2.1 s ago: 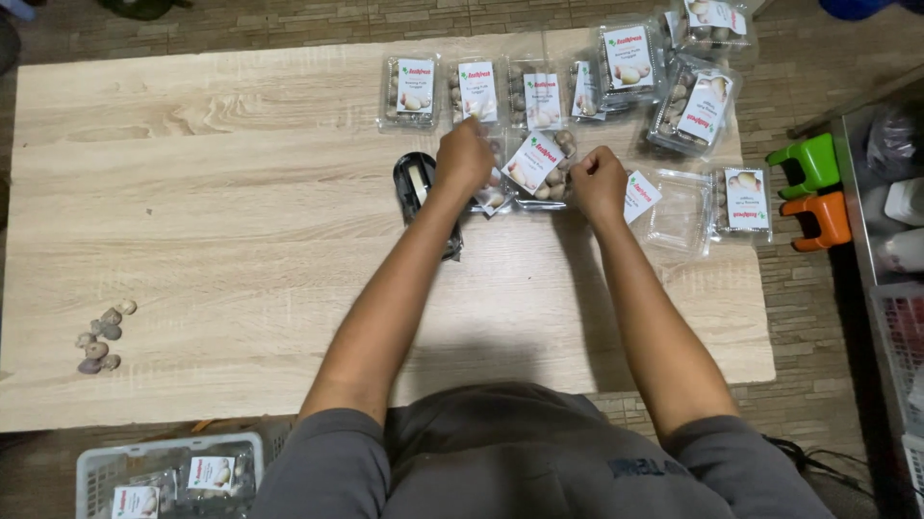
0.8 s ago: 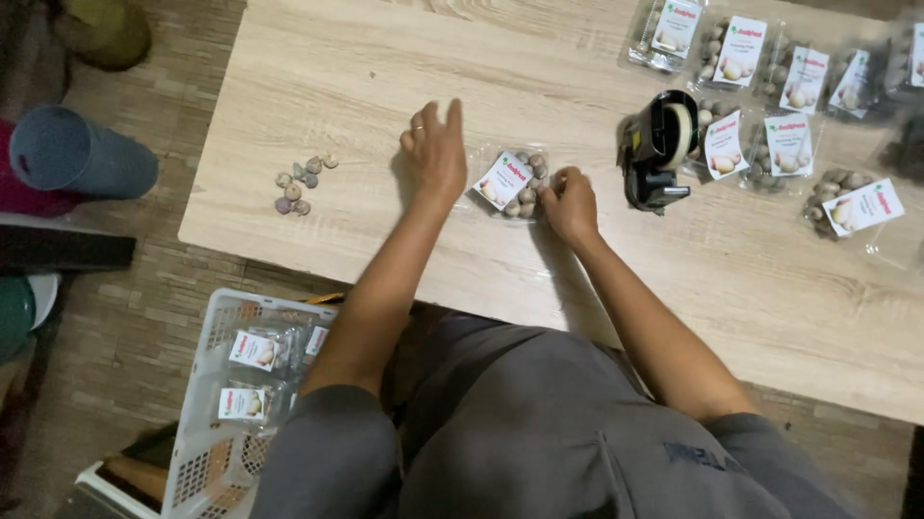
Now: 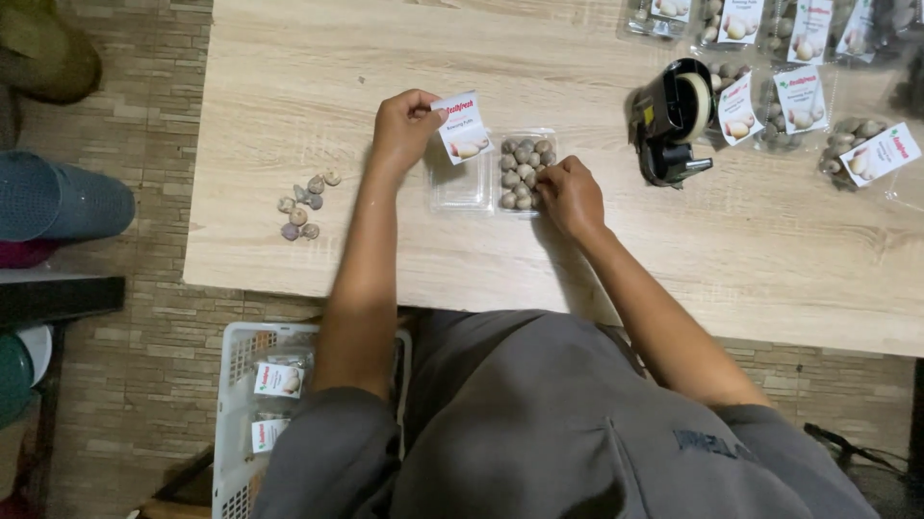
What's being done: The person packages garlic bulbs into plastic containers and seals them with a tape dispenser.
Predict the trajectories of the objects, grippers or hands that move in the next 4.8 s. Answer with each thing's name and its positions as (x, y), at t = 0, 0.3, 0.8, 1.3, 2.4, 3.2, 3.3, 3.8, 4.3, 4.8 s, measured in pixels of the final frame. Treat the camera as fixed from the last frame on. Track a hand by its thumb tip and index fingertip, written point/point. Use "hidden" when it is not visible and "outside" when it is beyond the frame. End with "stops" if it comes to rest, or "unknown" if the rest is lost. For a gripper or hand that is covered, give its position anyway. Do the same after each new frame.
clear clamshell container of garlic: (508, 173) (508, 172) (508, 167) (506, 170) (506, 168) (508, 160) (507, 161) (516, 164) (528, 162) (574, 147)
white printed garlic label: (462, 127) (470, 140) (472, 152) (492, 165) (483, 138) (518, 166) (516, 163) (517, 166) (532, 164) (575, 147)
left hand: (444, 114)/(445, 110) (452, 127)/(452, 117) (453, 138)/(453, 129) (471, 153)/(474, 142) (461, 130)/(463, 117) (507, 145)/(510, 130) (489, 133)/(486, 110) (490, 149)/(500, 128) (531, 177)/(533, 149) (582, 161)/(585, 132)
right hand: (542, 185)/(539, 178) (521, 205)/(525, 199) (513, 198)/(514, 190) (528, 164)/(525, 155) (525, 172)/(526, 152) (517, 181)/(524, 153) (513, 182)/(517, 156) (510, 182)/(522, 159) (574, 178)/(565, 166) (596, 166)/(590, 168)

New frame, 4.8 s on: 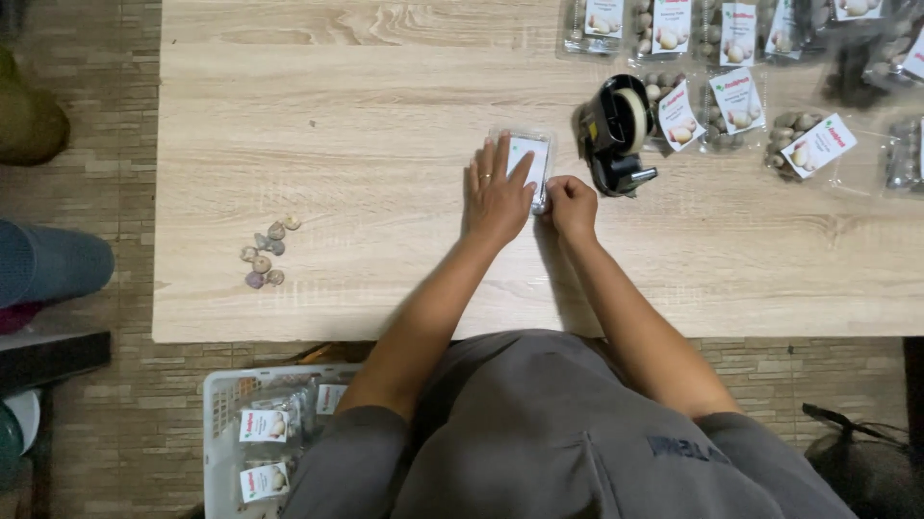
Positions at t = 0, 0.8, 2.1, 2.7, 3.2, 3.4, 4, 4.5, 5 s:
clear clamshell container of garlic: (524, 172) (523, 159) (523, 159) (523, 159) (523, 159) (523, 159) (508, 156) (526, 164) (527, 167)
strip of clear tape: hidden (651, 158) (668, 229) (664, 228) (643, 240) (597, 231) (452, 160) (544, 182) (558, 172)
left hand: (532, 185)/(533, 156) (577, 172)/(587, 163) (654, 187)/(647, 200) (659, 186)/(653, 184) (637, 202)/(635, 189) (590, 192)/(573, 165) (423, 115)/(426, 112) (530, 126)/(533, 125) (574, 125)/(573, 121)
right hand: (551, 184)/(546, 187) (657, 155)/(652, 157) (678, 270)/(677, 277) (669, 271)/(667, 276) (648, 276)/(641, 281) (609, 268)/(603, 269) (474, 204)/(471, 214) (551, 234)/(543, 235) (546, 222)/(539, 220)

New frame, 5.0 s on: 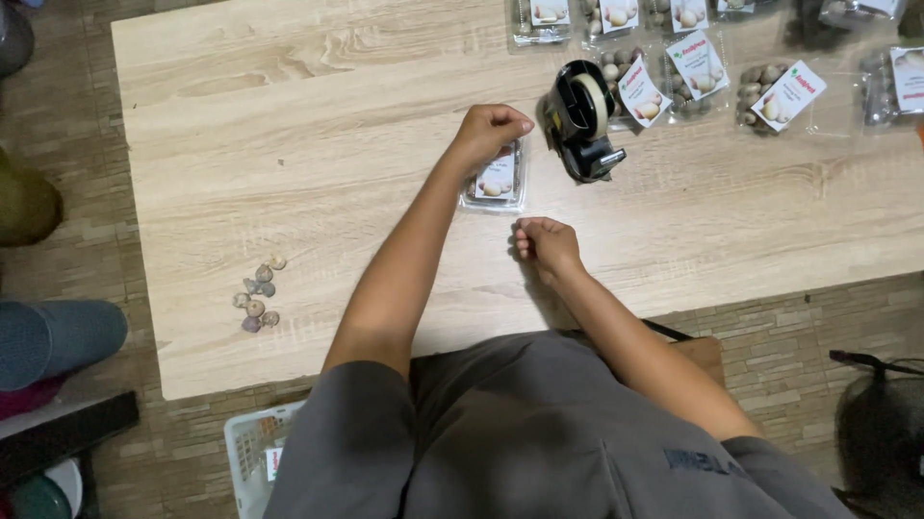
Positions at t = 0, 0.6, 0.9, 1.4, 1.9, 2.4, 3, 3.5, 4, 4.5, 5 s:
left hand: (531, 127)/(531, 122) (538, 125)/(538, 129) (537, 125)/(537, 131) (534, 125)/(535, 133) (536, 123)/(536, 131) (532, 126)/(532, 136) (531, 128)/(534, 132) (520, 121)/(527, 126) (527, 136)/(531, 137) (525, 141)/(520, 141) (512, 135)/(509, 142)

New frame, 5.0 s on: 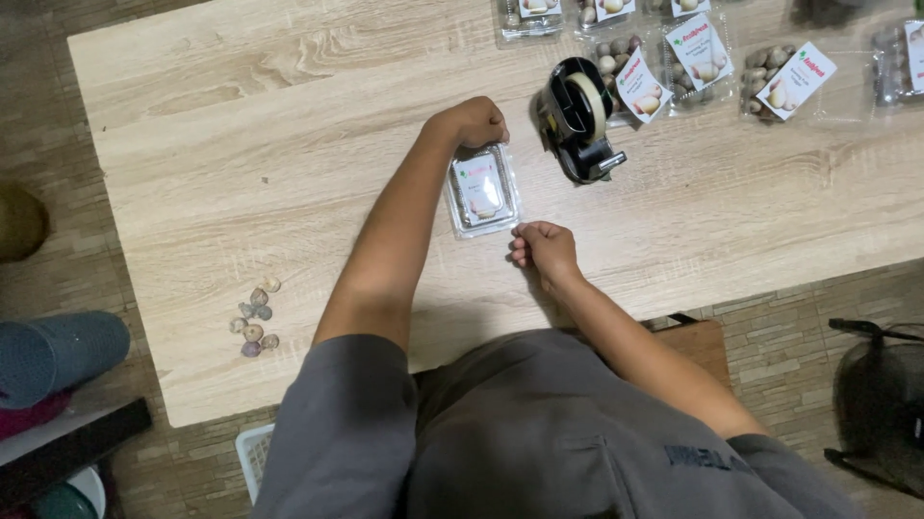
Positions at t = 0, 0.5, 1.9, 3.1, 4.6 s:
clear clamshell container of garlic: (482, 189) (482, 192) (475, 187) (470, 215) (475, 224)
white printed garlic label: (481, 187) (480, 190) (475, 184) (473, 215) (475, 224)
strip of clear tape: (513, 185) (515, 186) (507, 175) (473, 181) (479, 193)
left hand: (504, 137)/(501, 144) (496, 138)/(498, 144) (492, 132)/(493, 140) (428, 184)/(433, 182) (493, 172)/(500, 171)
right hand: (521, 228)/(513, 233) (534, 232)/(528, 234) (519, 207)/(518, 218) (515, 188)/(510, 190) (516, 185)/(512, 185)

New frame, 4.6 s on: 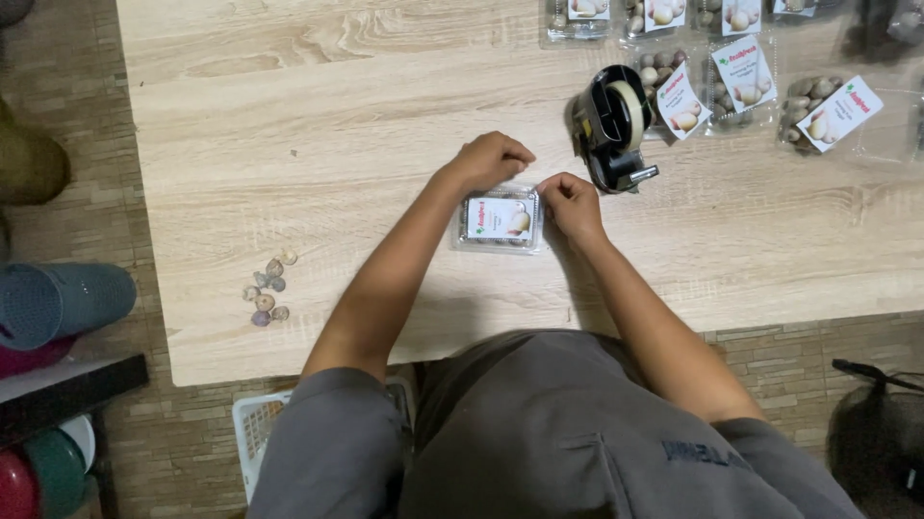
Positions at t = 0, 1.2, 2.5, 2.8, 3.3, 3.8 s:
strip of clear tape: hidden hidden (633, 154) (641, 162) (672, 236) (667, 237)
left hand: (524, 170)/(531, 170) (471, 190)/(472, 195) (642, 209)/(630, 180) (637, 197)/(634, 175) (648, 196)/(630, 192) (661, 200)/(652, 194)
right hand: (543, 185)/(539, 185) (527, 176)/(525, 175) (633, 150)/(633, 154) (644, 164)/(644, 169) (688, 277)/(688, 281) (678, 277)/(673, 281)

